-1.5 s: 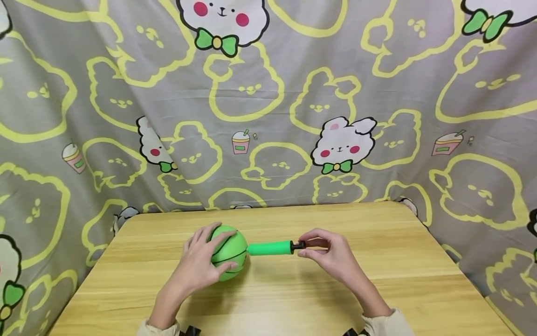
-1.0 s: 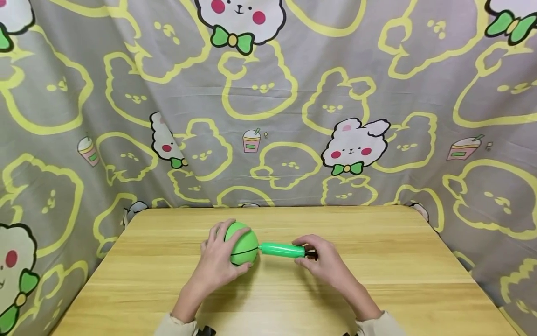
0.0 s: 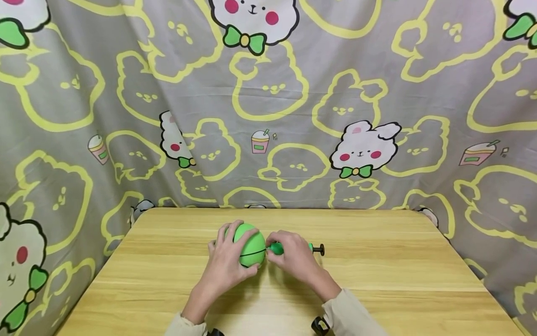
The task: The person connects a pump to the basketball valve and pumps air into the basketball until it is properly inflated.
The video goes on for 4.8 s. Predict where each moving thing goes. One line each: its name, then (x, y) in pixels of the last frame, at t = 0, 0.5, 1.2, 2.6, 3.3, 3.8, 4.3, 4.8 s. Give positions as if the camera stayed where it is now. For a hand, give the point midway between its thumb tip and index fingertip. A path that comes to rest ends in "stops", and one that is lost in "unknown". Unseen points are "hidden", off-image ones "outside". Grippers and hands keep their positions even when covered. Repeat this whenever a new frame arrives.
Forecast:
green hand pump with black handle: (294, 248) (295, 253) (299, 256) (304, 254) (303, 255) (305, 250) (308, 255) (311, 255)
right hand: (267, 251) (269, 252) (273, 255) (280, 258) (275, 257) (275, 254) (282, 258) (283, 260)

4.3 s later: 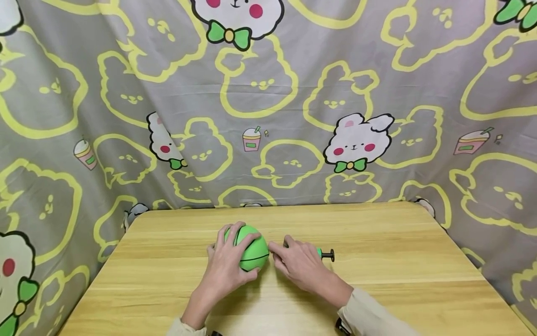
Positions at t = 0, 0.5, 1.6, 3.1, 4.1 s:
small green basketball: (248, 249) (249, 250) (254, 250) (264, 252) (267, 256)
green hand pump with black handle: (303, 253) (305, 253) (325, 259) (332, 264) (333, 263)
left hand: (259, 255) (259, 256) (263, 257) (265, 245) (271, 252)
right hand: (276, 257) (278, 259) (306, 252) (325, 248) (327, 249)

